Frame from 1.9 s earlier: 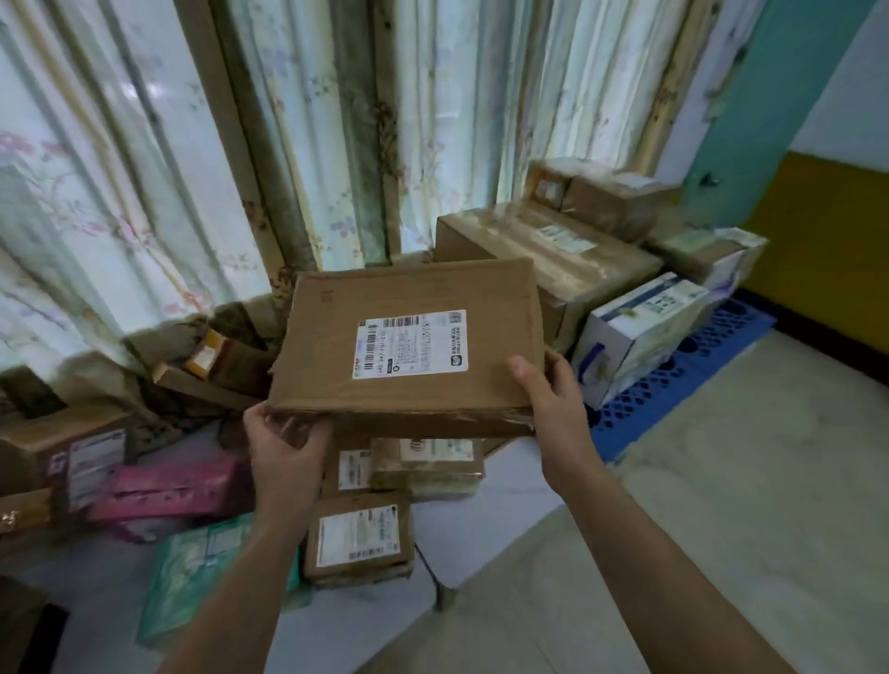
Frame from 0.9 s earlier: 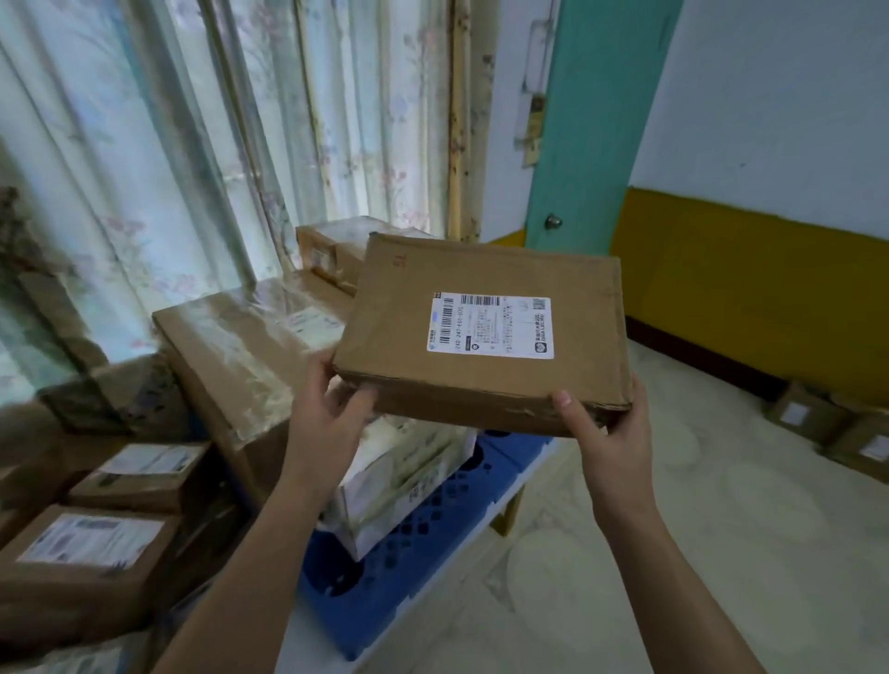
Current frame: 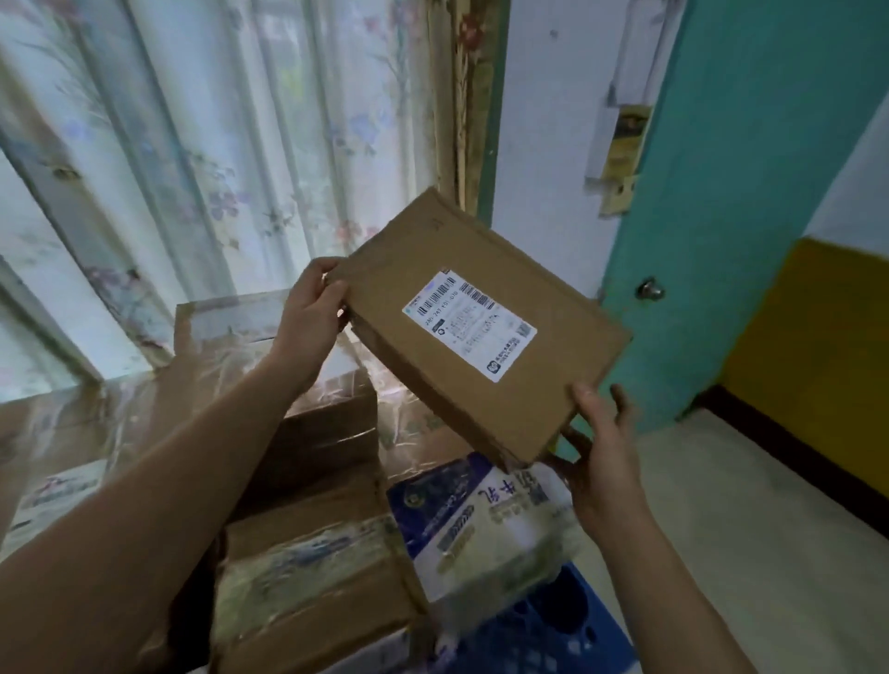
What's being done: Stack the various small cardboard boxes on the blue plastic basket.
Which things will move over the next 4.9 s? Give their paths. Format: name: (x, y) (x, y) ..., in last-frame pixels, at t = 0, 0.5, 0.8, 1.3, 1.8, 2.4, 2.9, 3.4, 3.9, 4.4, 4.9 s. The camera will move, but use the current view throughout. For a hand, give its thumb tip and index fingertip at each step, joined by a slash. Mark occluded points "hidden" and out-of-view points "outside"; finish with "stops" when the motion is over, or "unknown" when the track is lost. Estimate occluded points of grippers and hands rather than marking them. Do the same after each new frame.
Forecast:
flat brown box with white label: (475, 327) (437, 334) (413, 338) (402, 329) (388, 314) stops
left hand: (343, 287)/(358, 272) (356, 293)/(334, 270) (380, 348)/(360, 318) (372, 359)/(360, 335) (288, 404)/(262, 372) outside unknown
right hand: (566, 382)/(594, 375) (493, 348)/(526, 353) (450, 355)/(465, 361) (437, 355)/(471, 317) (383, 395)/(388, 345) outside unknown

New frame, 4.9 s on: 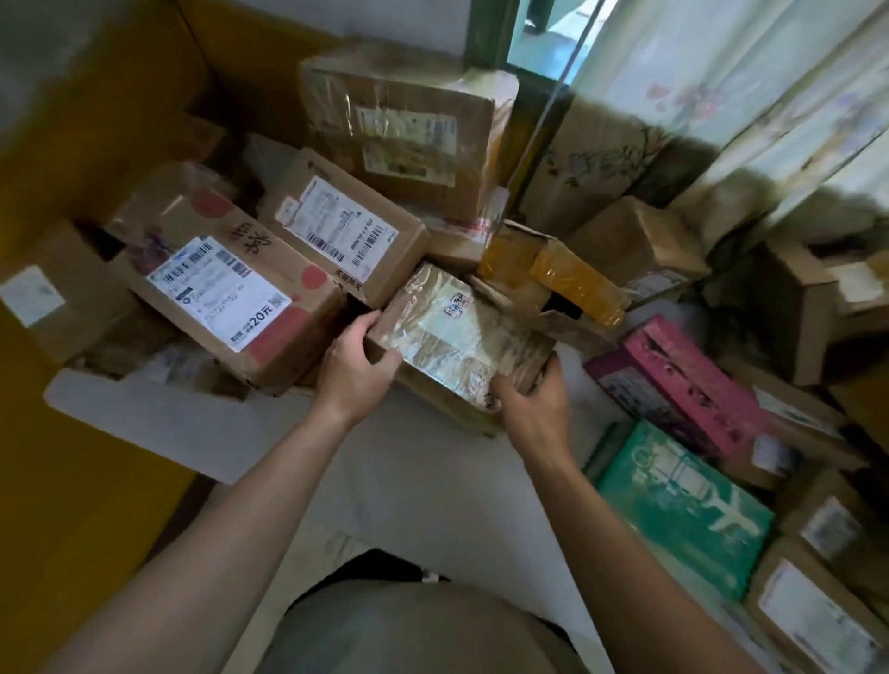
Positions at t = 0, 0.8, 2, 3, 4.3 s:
tape-wrapped box with red-stamped label: (458, 341) outside hidden hidden hidden
left hand: (396, 347)/(382, 315) outside unknown
right hand: (500, 374)/(532, 346) outside unknown

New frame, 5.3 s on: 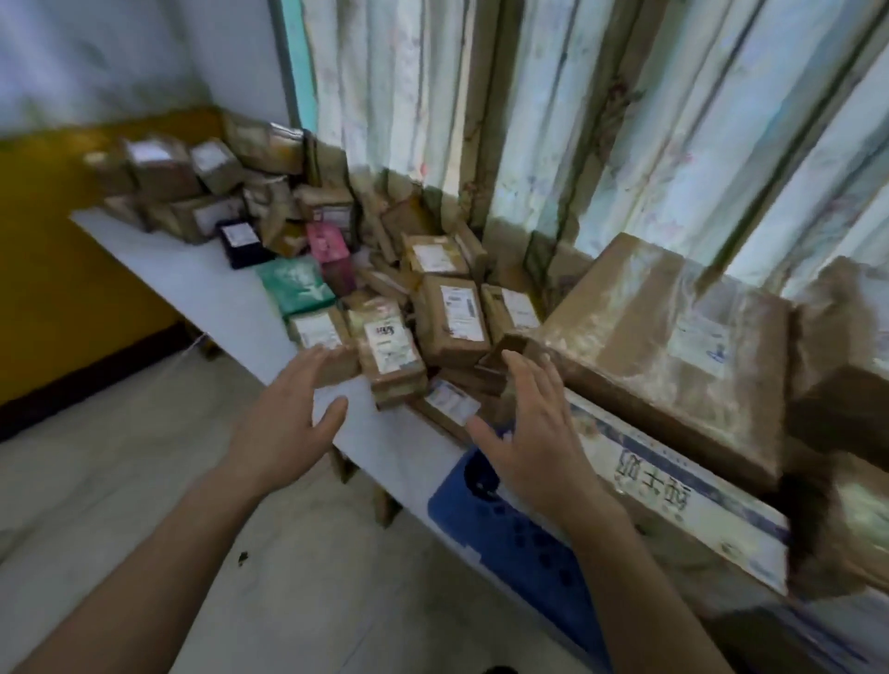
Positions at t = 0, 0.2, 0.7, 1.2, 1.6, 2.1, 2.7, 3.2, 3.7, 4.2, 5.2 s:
small box with yellow-taped side: (433, 260) (433, 260) (433, 260) (433, 260) (425, 258) (402, 215) (524, 240) (652, 317) (734, 290) (754, 273) (754, 258)
left hand: (346, 394)/(326, 349) (285, 375)/(272, 334) (289, 299)/(286, 274) (381, 250)/(386, 237) (404, 236)/(403, 235) (381, 181)/(379, 180) (472, 193)/(489, 173) (589, 265)/(605, 242) (691, 238)/(694, 226) (720, 219)/(731, 214) (720, 245)/(718, 224)
right hand: (468, 410)/(506, 346) (397, 385)/(430, 332) (393, 313)/(426, 288) (393, 266)/(416, 264) (407, 252)/(421, 257) (393, 219)/(405, 213) (494, 279)/(513, 271) (635, 365)/(662, 352) (716, 334)/(753, 311) (732, 290)/(758, 270) (800, 277)/(807, 259)

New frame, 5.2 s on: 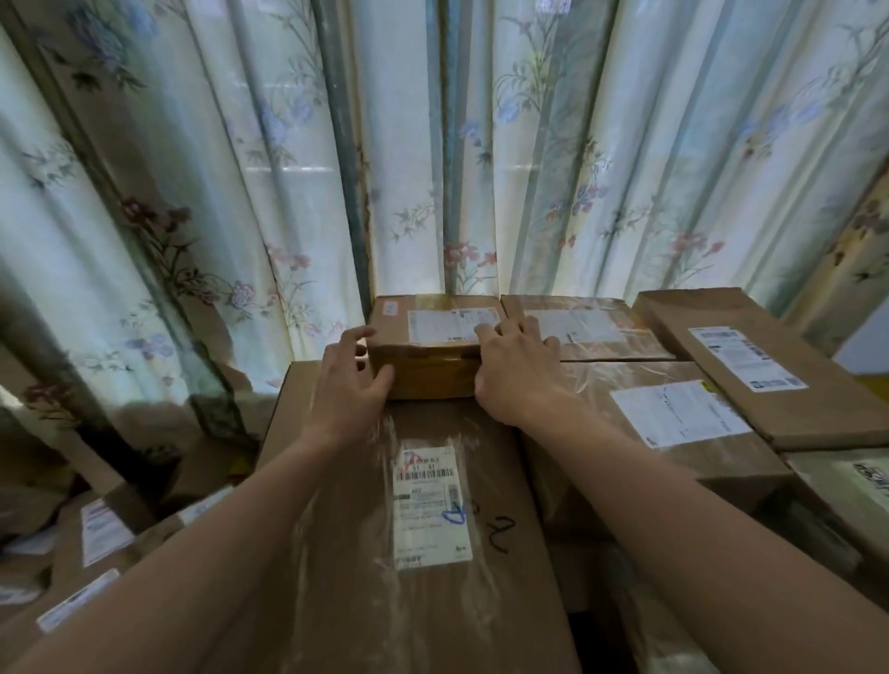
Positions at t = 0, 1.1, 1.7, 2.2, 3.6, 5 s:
left hand: (393, 360)/(378, 332) outside outside outside outside outside
right hand: (484, 365)/(479, 335) outside outside outside outside unknown

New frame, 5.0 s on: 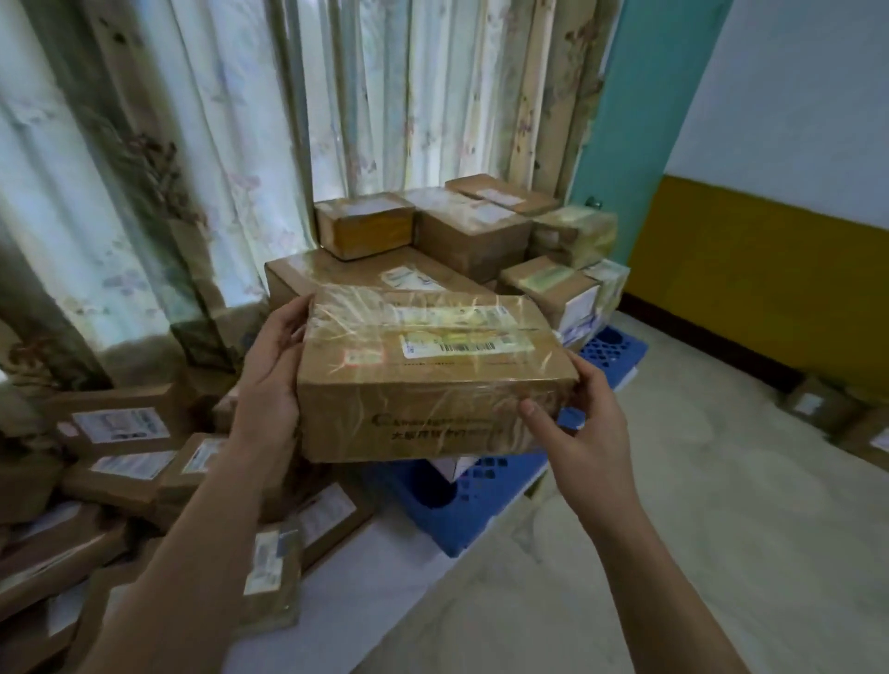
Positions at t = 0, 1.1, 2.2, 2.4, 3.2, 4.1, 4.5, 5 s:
long glossy taped box with yellowish labels: (431, 375) (386, 242) stops
small brown box with blue-scribbled label: (207, 446) (207, 446) (207, 446) (207, 446) (193, 437) (307, 281) (457, 262) (450, 266)
left hand: (304, 338)/(321, 300) (324, 232)/(330, 227) (6, 559)/outside (88, 520)/(56, 507) (162, 463)/(167, 460) (246, 289)/(245, 276) (451, 281)/(413, 250) (450, 285)/(415, 251)
right hand: (526, 404)/(554, 355) (442, 225)/(446, 201) (228, 427)/(211, 387) (261, 442)/(261, 402) (237, 456)/(246, 423) (347, 312)/(355, 249) (488, 281)/(489, 239) (485, 271)/(486, 235)

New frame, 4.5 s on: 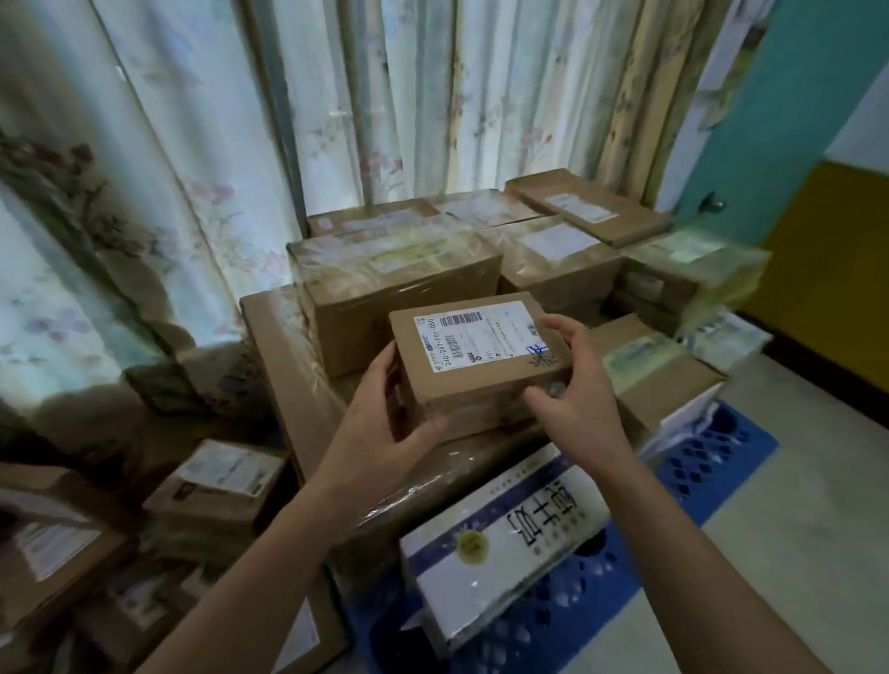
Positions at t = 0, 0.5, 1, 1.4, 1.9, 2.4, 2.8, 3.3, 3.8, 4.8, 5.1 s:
small brown box with blue-scribbled label: (479, 359) (476, 342) stops
small cube box with white label and black mark: (215, 493) (215, 493) (215, 493) (215, 493) (215, 493) (194, 490) (54, 575) (187, 631) (666, 465) (624, 313) (609, 304)
left hand: (453, 417)/(406, 336) (465, 392)/(418, 326) (193, 482)/(150, 426) outside (110, 575)/(86, 535) (123, 539)/(134, 527) outside outside/(17, 590) (569, 513)/(579, 470) (639, 357)/(626, 341) (616, 349)/(605, 331)
right hand: (529, 392)/(538, 324) (531, 360)/(540, 301) (388, 411)/(379, 335) (142, 593)/(137, 518) (221, 570)/(273, 507) (204, 554)/(234, 493) (93, 639)/(137, 553) outside/(351, 599) (858, 532)/(854, 452) (668, 274)/(655, 262) (652, 265)/(634, 249)

